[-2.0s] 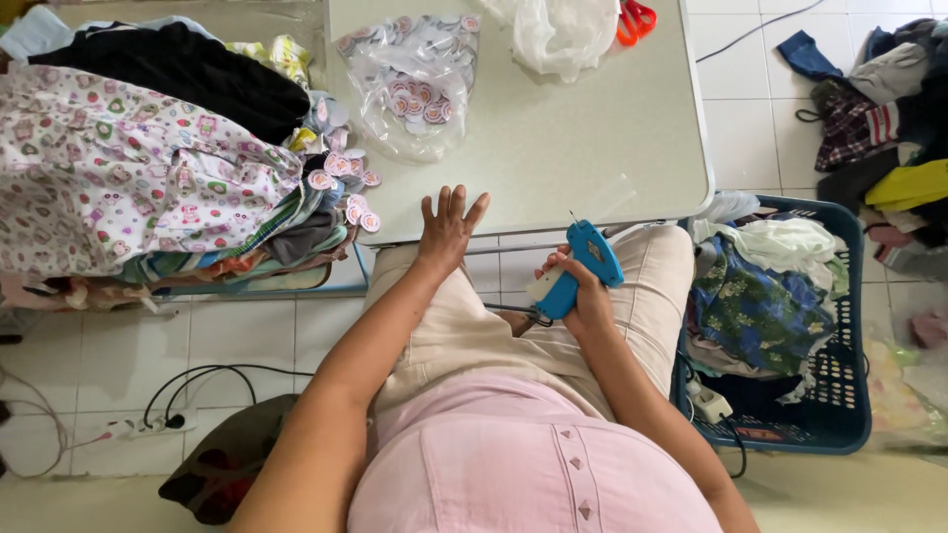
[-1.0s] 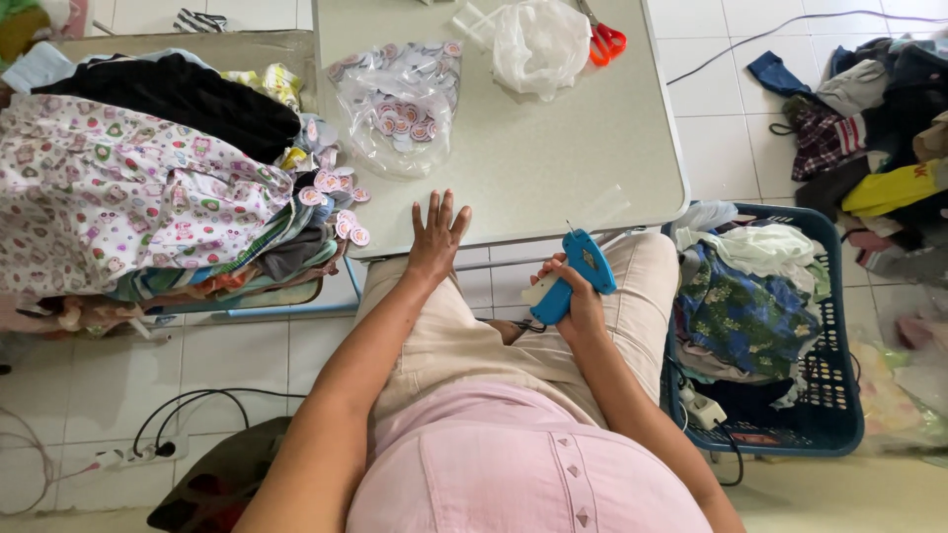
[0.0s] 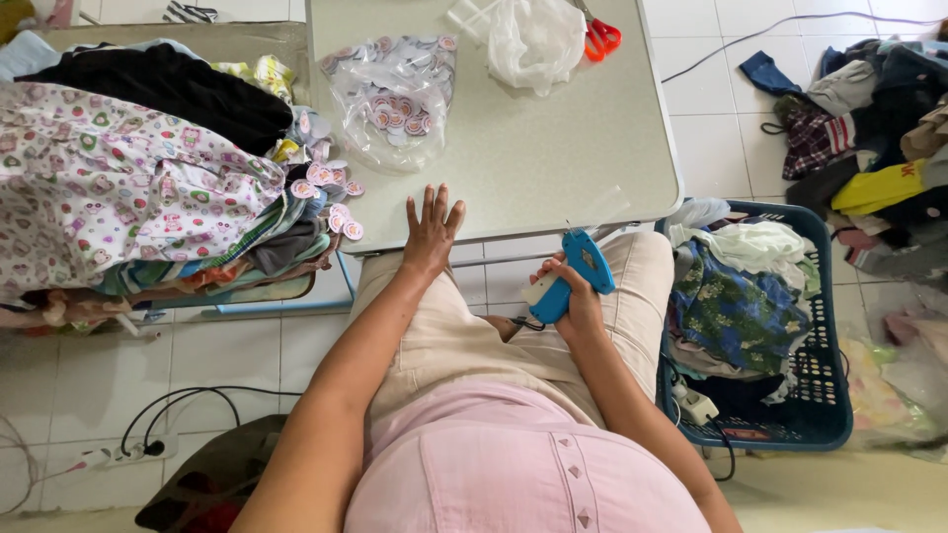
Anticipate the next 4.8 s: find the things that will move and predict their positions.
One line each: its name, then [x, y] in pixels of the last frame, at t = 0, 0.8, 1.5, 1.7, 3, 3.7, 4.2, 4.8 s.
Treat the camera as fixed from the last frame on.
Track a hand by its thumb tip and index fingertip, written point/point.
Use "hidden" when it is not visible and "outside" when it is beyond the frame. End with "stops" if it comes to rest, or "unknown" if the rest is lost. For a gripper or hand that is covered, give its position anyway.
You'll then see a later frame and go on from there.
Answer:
blue tagging gun: [579, 269] [575, 271] [590, 276] [590, 275] [613, 268] [624, 239] [634, 242] [727, 318]
left hand: [439, 237]/[459, 206] [436, 237]/[457, 206] [435, 235]/[457, 203] [434, 236]/[458, 203] [444, 244]/[462, 204] [444, 243]/[464, 212] [449, 246]/[471, 213] [448, 261]/[471, 209]
right hand: [555, 260]/[558, 255] [551, 261]/[555, 257] [566, 264]/[571, 260] [566, 261]/[571, 258] [590, 255]/[597, 254] [608, 220]/[615, 225] [620, 223]/[626, 227] [724, 296]/[722, 304]

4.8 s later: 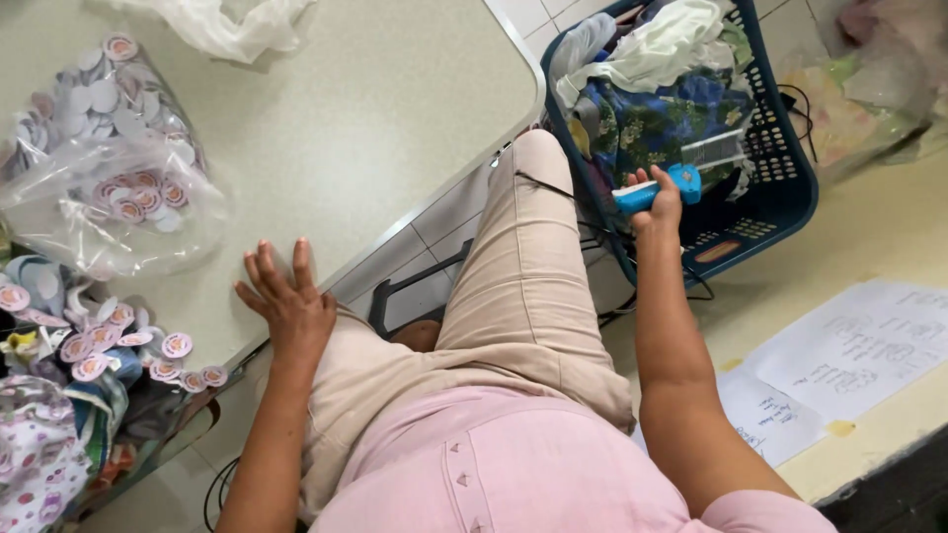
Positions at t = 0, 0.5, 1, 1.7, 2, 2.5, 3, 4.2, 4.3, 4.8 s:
blue tagging gun: [668, 188] [637, 222] [741, 212] [577, 164] [482, 172] [494, 188] [488, 193] [544, 208] stops
blue-green floral shorts with grey waistband: [667, 126] [672, 184] [656, 142] [333, 188] [346, 192] [356, 181] [338, 197] stops
left hand: [322, 298]/[303, 241] [326, 303]/[311, 246] [377, 314]/[313, 244] [121, 299]/[66, 267] [294, 274]/[270, 245] [303, 280]/[285, 251] [281, 280]/[254, 245] [337, 265]/[320, 225] stops
right hand: [657, 166]/[660, 172] [635, 200]/[628, 201] [724, 224]/[720, 160] [545, 196]/[491, 94] [455, 169]/[438, 139] [467, 184]/[461, 170] [454, 187]/[454, 178] [518, 189]/[514, 183] stops

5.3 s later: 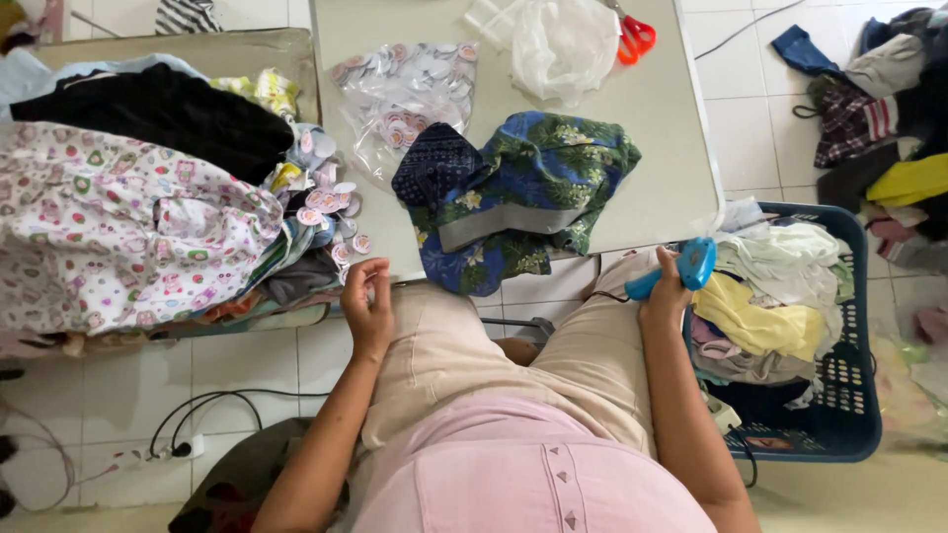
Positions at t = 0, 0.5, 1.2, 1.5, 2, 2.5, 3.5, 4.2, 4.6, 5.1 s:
blue tagging gun: [684, 268] [711, 207] [636, 166] [621, 205] stops
pale folding table: [508, 116] [508, 116] [508, 116] [508, 116] [504, 116] [502, 116] [499, 116] [510, 135] [508, 131] [502, 128]
left hand: [387, 270]/[388, 261] [369, 272]/[341, 281] [367, 275]/[335, 287] [365, 283]/[349, 279] [362, 286]/[347, 283] [360, 285]/[344, 281] [367, 275]/[330, 282] [360, 274]/[328, 278] [357, 272]/[324, 279] [352, 263]/[323, 276]
right hand: [664, 250]/[672, 253] [674, 208]/[700, 210] [617, 195]/[651, 170] [689, 143]/[699, 143] [684, 156]/[694, 177] [684, 154]/[692, 180] [674, 163]/[679, 198] [678, 195]/[682, 225] [678, 193]/[687, 225] [678, 203]/[685, 225]

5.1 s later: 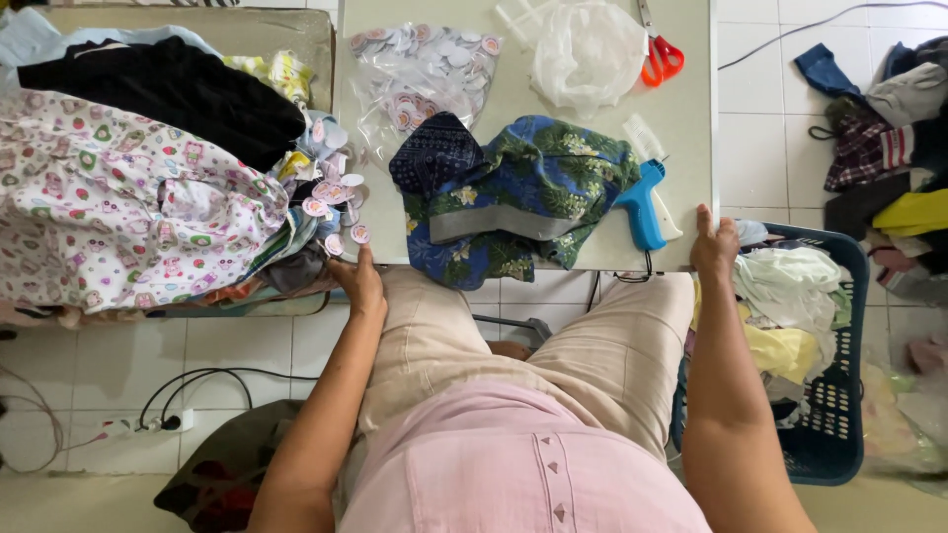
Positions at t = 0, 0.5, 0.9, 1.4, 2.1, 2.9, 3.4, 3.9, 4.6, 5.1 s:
blue tagging gun: [644, 198] [644, 198] [644, 198] [644, 198] [644, 198] [644, 198] [641, 201] [668, 202] [640, 270] [624, 269]
left hand: [365, 238]/[335, 249] [364, 237]/[325, 250] [367, 246]/[331, 253] [366, 250]/[325, 258] [372, 280]/[318, 271] [400, 279]/[343, 262] [492, 282]/[497, 220] [508, 290]/[511, 218] [549, 237]/[551, 230] [544, 231]/[538, 225]
right hand: [700, 204]/[704, 227] [697, 201]/[702, 225] [698, 204]/[703, 229] [700, 209]/[705, 235] [669, 216]/[699, 205] [627, 241]/[665, 217] [626, 238]/[661, 213] [656, 225]/[673, 213] [616, 302]/[610, 259] [598, 293]/[592, 259]

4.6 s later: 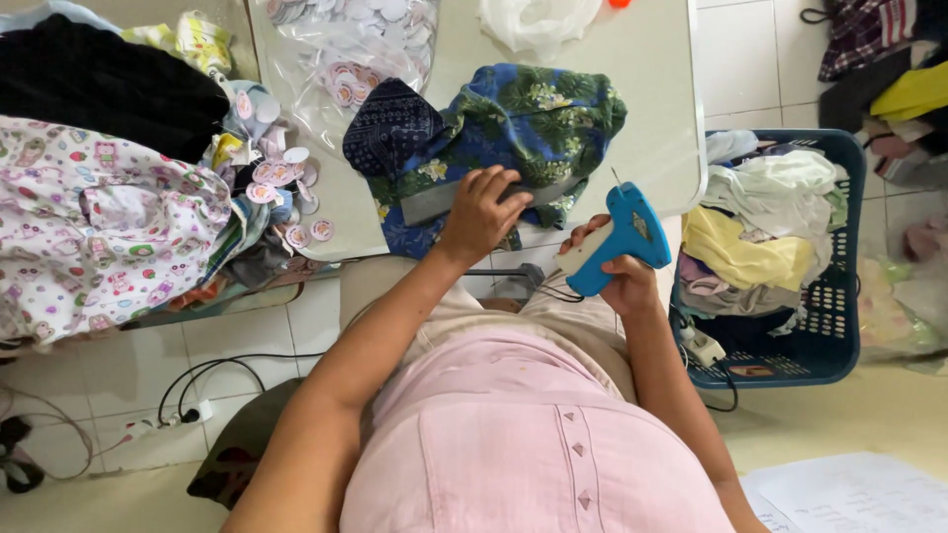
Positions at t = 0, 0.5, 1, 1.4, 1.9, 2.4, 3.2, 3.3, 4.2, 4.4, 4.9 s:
blue tagging gun: [624, 237] [607, 233] [609, 234] [621, 241] [641, 201] [634, 189] [583, 225] [583, 224] [614, 190] [617, 176] [626, 196]
blue-green floral shorts with grey waistband: [492, 151] [492, 151] [492, 151] [492, 151] [492, 151] [492, 151] [498, 149] [493, 151] [481, 177] [485, 180] [489, 170]
left hand: [527, 204]/[528, 195] [522, 196]/[515, 190] [528, 116]/[525, 127] outside [438, 229]/[390, 173] [436, 201]/[417, 144] [514, 168]/[510, 167] [503, 159]/[500, 164] [498, 158]/[489, 169] [487, 164]/[482, 178] [488, 187]/[485, 190]
right hand: [603, 268]/[592, 223] [584, 258]/[576, 222] [587, 257]/[581, 223] [596, 261]/[591, 226] [615, 199]/[614, 197] [603, 181]/[607, 178] [568, 216]/[551, 211] [569, 215]/[549, 212] [575, 179]/[576, 162] [572, 177]/[579, 178] [610, 183]/[592, 186]

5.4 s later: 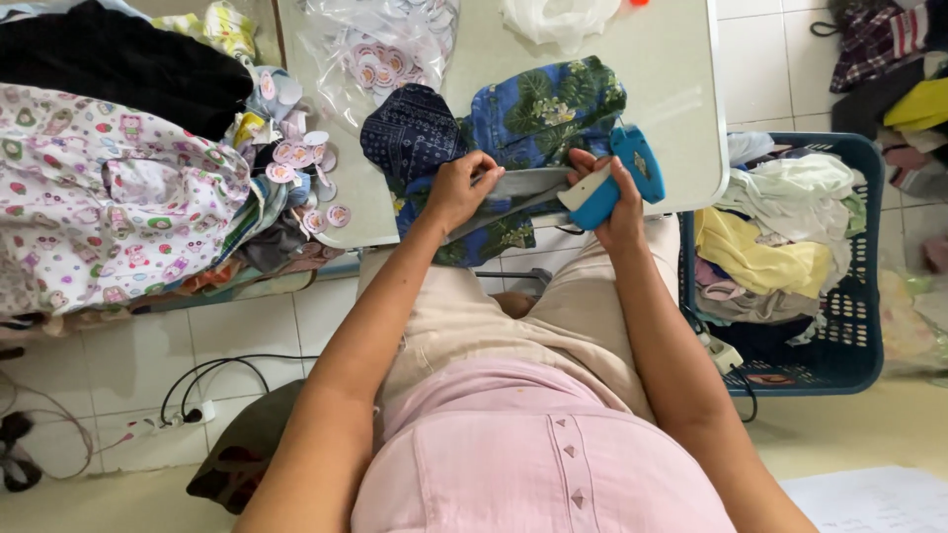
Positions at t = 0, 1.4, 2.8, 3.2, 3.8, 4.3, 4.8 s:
blue tagging gun: [624, 173] [611, 219] [570, 240] [590, 225] [583, 221] [572, 222] [572, 220]
small round paper tag: hidden [485, 147] [531, 188] hidden hidden hidden hidden
left hand: [500, 172]/[497, 174] [478, 153]/[476, 138] [519, 198]/[520, 184] [528, 205]/[526, 166] [515, 180]/[519, 170] stops
right hand: [621, 159]/[600, 169] [584, 211]/[575, 211] [545, 244]/[529, 249] [581, 220]/[553, 229] [578, 212]/[554, 224] [562, 216]/[541, 230] [564, 213]/[541, 228]

